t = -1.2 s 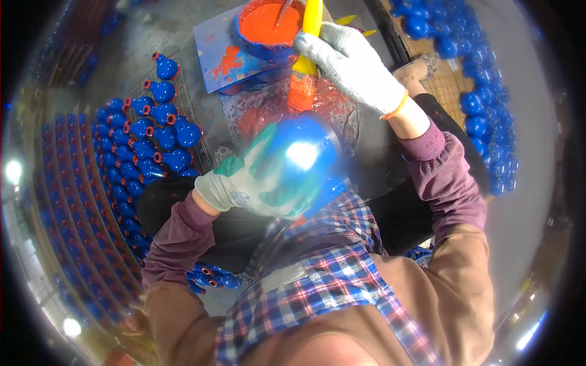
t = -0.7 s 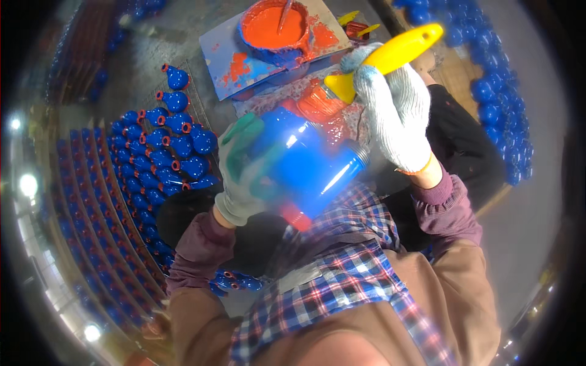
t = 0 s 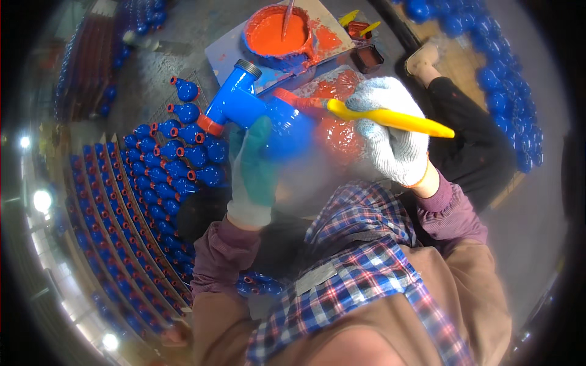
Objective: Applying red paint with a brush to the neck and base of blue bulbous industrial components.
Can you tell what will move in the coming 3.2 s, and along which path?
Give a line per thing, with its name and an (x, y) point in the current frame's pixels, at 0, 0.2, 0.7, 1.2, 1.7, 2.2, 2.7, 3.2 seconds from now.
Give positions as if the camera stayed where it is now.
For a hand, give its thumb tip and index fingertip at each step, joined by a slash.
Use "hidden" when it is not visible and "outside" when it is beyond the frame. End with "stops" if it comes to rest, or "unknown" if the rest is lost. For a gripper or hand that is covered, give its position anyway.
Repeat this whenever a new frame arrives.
blue bulbous component: (267, 119) (271, 121) (276, 116) (281, 119) (312, 143) (302, 133) (314, 131) (294, 131)
yellow-handled paintbrush: (364, 113) (359, 119) (358, 127) (371, 29) (330, 63) (405, 69) (370, 107) (361, 110)
left hand: (260, 130)/(246, 110) (239, 110)/(279, 99) (232, 104)/(277, 94) (292, 138)/(252, 107) (296, 162)/(300, 131) (302, 154)/(286, 119) (302, 130)/(309, 117) (246, 117)/(299, 114)
right hand: (356, 125)/(351, 103) (359, 136)/(352, 113) (370, 144)/(359, 132) (370, 27)/(366, 23) (315, 57)/(330, 64) (399, 71)/(389, 58) (363, 110)/(364, 96) (365, 127)/(359, 110)

